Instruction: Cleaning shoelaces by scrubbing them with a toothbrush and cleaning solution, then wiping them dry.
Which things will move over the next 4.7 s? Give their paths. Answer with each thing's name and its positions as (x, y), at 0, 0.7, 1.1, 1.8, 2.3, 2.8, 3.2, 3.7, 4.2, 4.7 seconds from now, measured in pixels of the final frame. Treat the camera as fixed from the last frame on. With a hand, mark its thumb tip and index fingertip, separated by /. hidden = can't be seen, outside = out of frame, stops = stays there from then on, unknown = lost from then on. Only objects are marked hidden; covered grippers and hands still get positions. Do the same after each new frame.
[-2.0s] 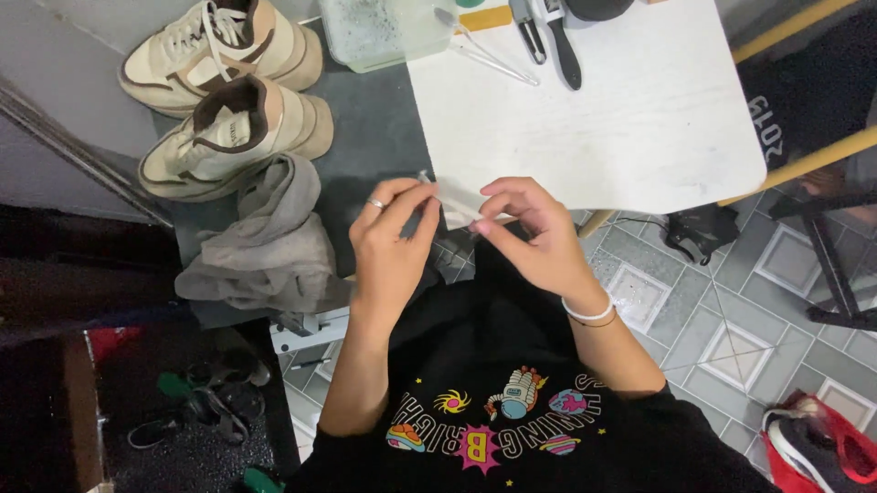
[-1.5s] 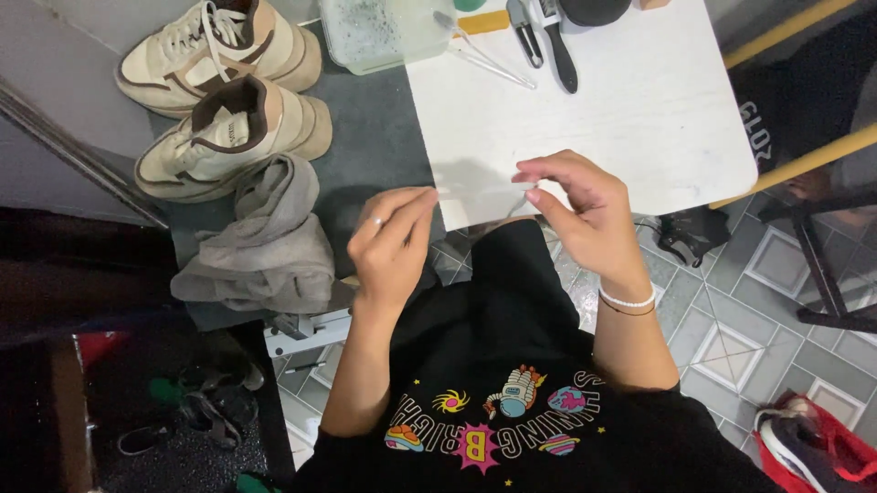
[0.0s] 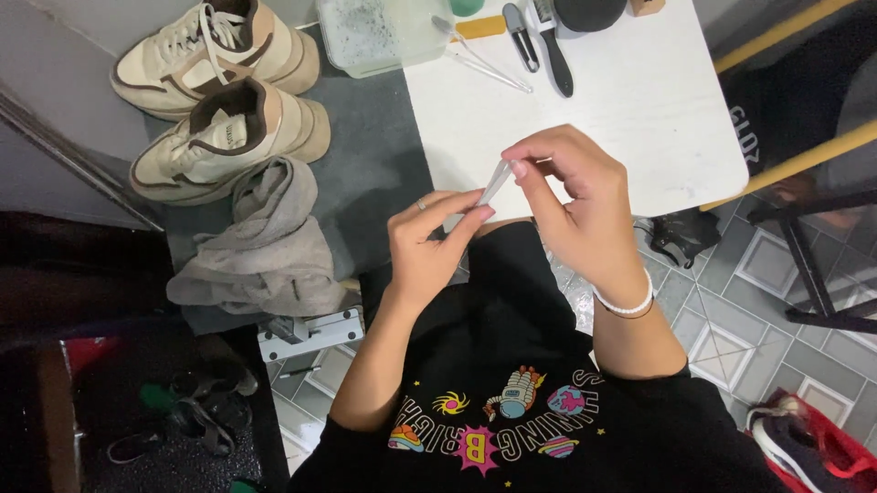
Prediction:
white shoelace: (495, 182) (477, 160) (490, 174) (486, 171) (491, 176) (489, 159) (478, 161) (491, 166) (494, 176) (493, 182)
left hand: (489, 211)/(484, 193) (452, 176)/(456, 168) (452, 186)/(459, 181) (470, 201)/(480, 190) (494, 205)/(489, 186) (451, 187)/(459, 177) (454, 184)/(453, 172) (475, 194)/(487, 192) (489, 208)/(493, 209) (492, 230)/(486, 222)
right hand: (517, 165)/(502, 158) (503, 158)/(501, 149) (507, 159)/(507, 135) (502, 143)/(491, 130) (502, 132)/(497, 130) (529, 127)/(531, 121) (521, 137)/(515, 131) (504, 131)/(497, 130) (501, 143)/(494, 143) (500, 148)/(493, 149)

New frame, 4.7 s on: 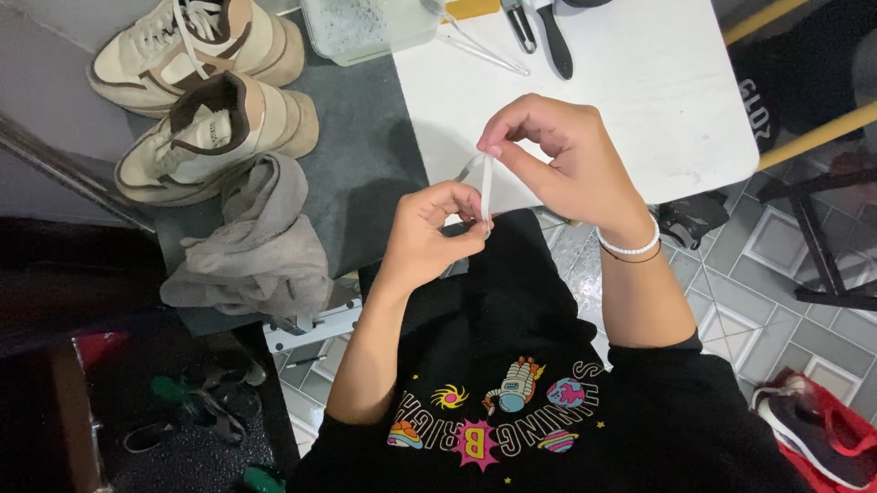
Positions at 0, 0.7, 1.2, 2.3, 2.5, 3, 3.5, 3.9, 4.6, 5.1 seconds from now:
white shoelace: (486, 178) (472, 175) (468, 170) (466, 167) (464, 166) (497, 176) (507, 170) (520, 169) (468, 144) (466, 126)
left hand: (487, 226)/(480, 218) (477, 226)/(475, 208) (478, 210)/(474, 195) (467, 207)/(458, 183) (433, 184)/(439, 157) (487, 167)/(501, 154) (510, 213)/(516, 172) (514, 206)/(503, 157) (438, 186)/(437, 170) (440, 176)/(439, 170)
right hand: (492, 143)/(484, 145) (479, 160)/(477, 146) (477, 193)/(474, 195) (478, 220)/(466, 197) (477, 223)/(469, 194) (486, 211)/(499, 154) (526, 146)/(520, 135) (551, 130)/(555, 122) (508, 105)/(494, 104) (506, 78)/(496, 64)

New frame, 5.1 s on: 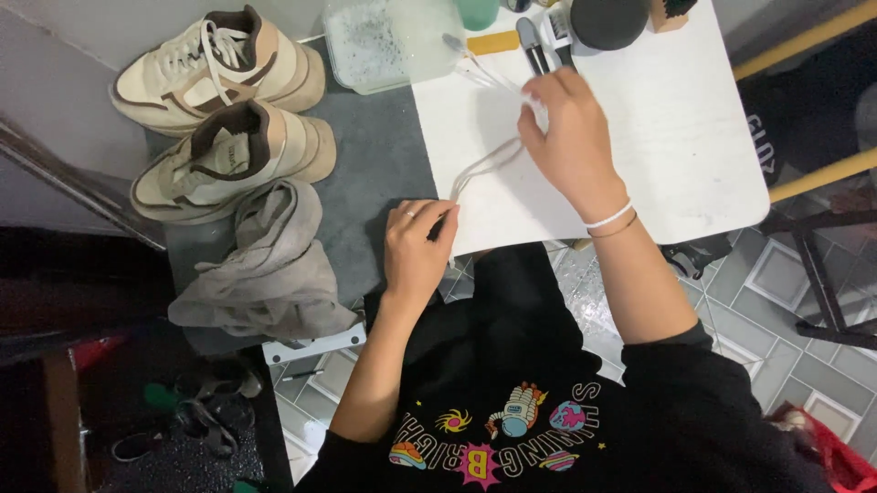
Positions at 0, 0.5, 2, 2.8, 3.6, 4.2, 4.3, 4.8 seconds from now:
white shoelace: (484, 164) (482, 168) (480, 175) (488, 175) (490, 176) stops
clear toothbrush: (491, 74) (470, 36) (465, 66) (492, 219) (494, 222) (494, 224) (504, 208) (498, 222)
right hand: (525, 120)/(516, 107) (518, 65)/(483, 40) (514, 86)/(464, 63) (509, 241)/(490, 224) stops

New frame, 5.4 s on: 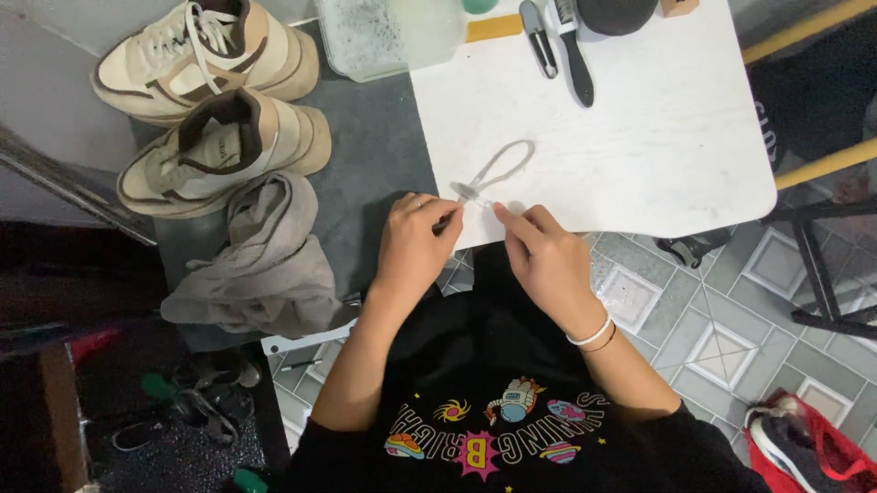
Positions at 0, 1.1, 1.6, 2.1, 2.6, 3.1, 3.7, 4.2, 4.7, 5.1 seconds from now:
white shoelace: (495, 168) (497, 170) (494, 169) (496, 171) (494, 171) (463, 135) stops
clear toothbrush: (499, 208) (515, 204) (516, 202) (515, 204) (532, 182) (517, 175) (495, 150) (497, 155) (489, 166) (488, 166)
left hand: (456, 207)/(456, 208) (453, 208)/(455, 212) (454, 210)/(456, 212) (453, 207)/(454, 209) (460, 196)/(461, 198) (438, 168)/(439, 174) stops
right hand: (514, 226)/(498, 215) (528, 230)/(512, 213) (528, 231)/(512, 212) (529, 227)/(514, 207) (538, 210)/(523, 191) (530, 197)/(517, 176) (513, 172)/(495, 156) (513, 177)/(495, 162) (508, 180)/(490, 165) (499, 186)/(485, 174)

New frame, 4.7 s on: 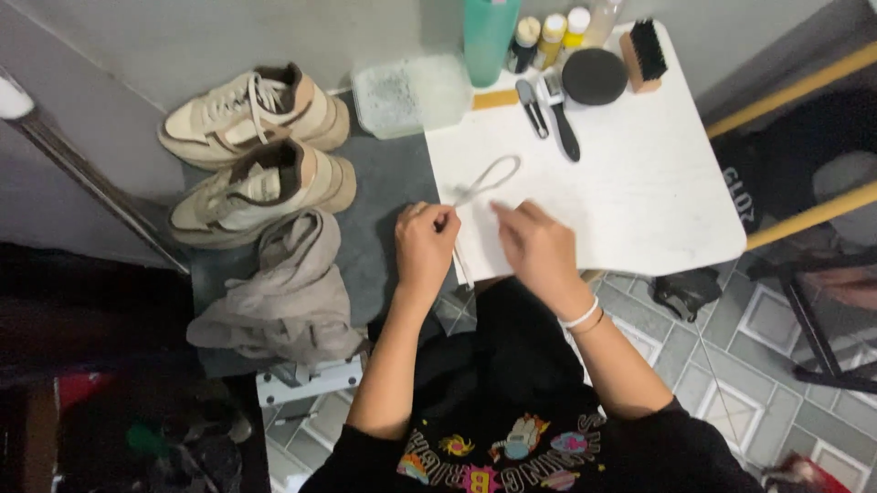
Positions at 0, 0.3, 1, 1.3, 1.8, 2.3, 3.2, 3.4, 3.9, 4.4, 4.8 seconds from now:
clear toothbrush: (495, 207) (494, 207) (487, 215) (498, 211) (497, 210) (496, 205) (499, 205) (491, 213) (490, 215) (485, 126) (463, 98)
right hand: (511, 220)/(496, 206) (504, 224)/(491, 214) (501, 228)/(488, 218) (508, 230)/(492, 218) (507, 231)/(491, 218) (505, 229)/(491, 214) (507, 223)/(494, 214) (501, 228)/(489, 216) (502, 228)/(488, 218) (491, 145)/(485, 133) (477, 96)/(465, 102)

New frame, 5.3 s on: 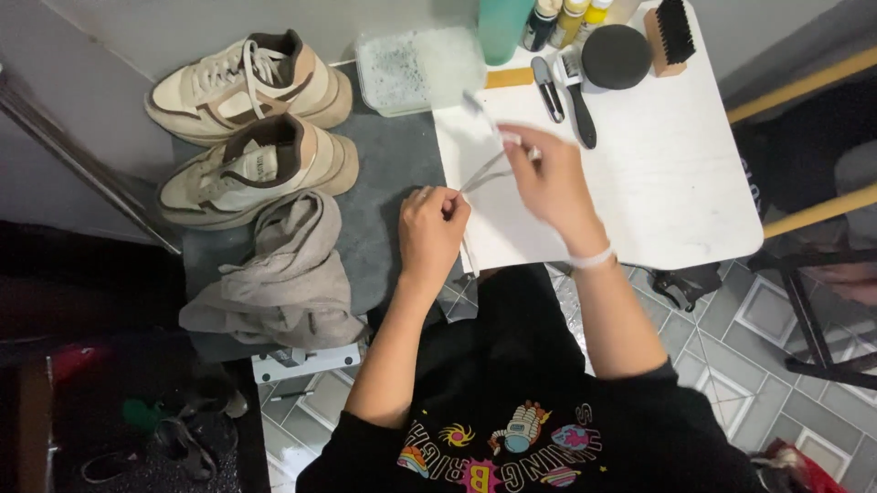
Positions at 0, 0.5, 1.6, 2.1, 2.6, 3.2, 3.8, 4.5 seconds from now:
clear toothbrush: (499, 134) (504, 201) (502, 208) (499, 208) (517, 190) (502, 197) (514, 186) (504, 202)
right hand: (509, 142)/(493, 125) (519, 218)/(505, 199) (515, 224)/(499, 206) (514, 219)/(499, 208) (528, 209)/(513, 195) (518, 212)/(503, 198) (521, 216)/(508, 203) (513, 218)/(499, 210)

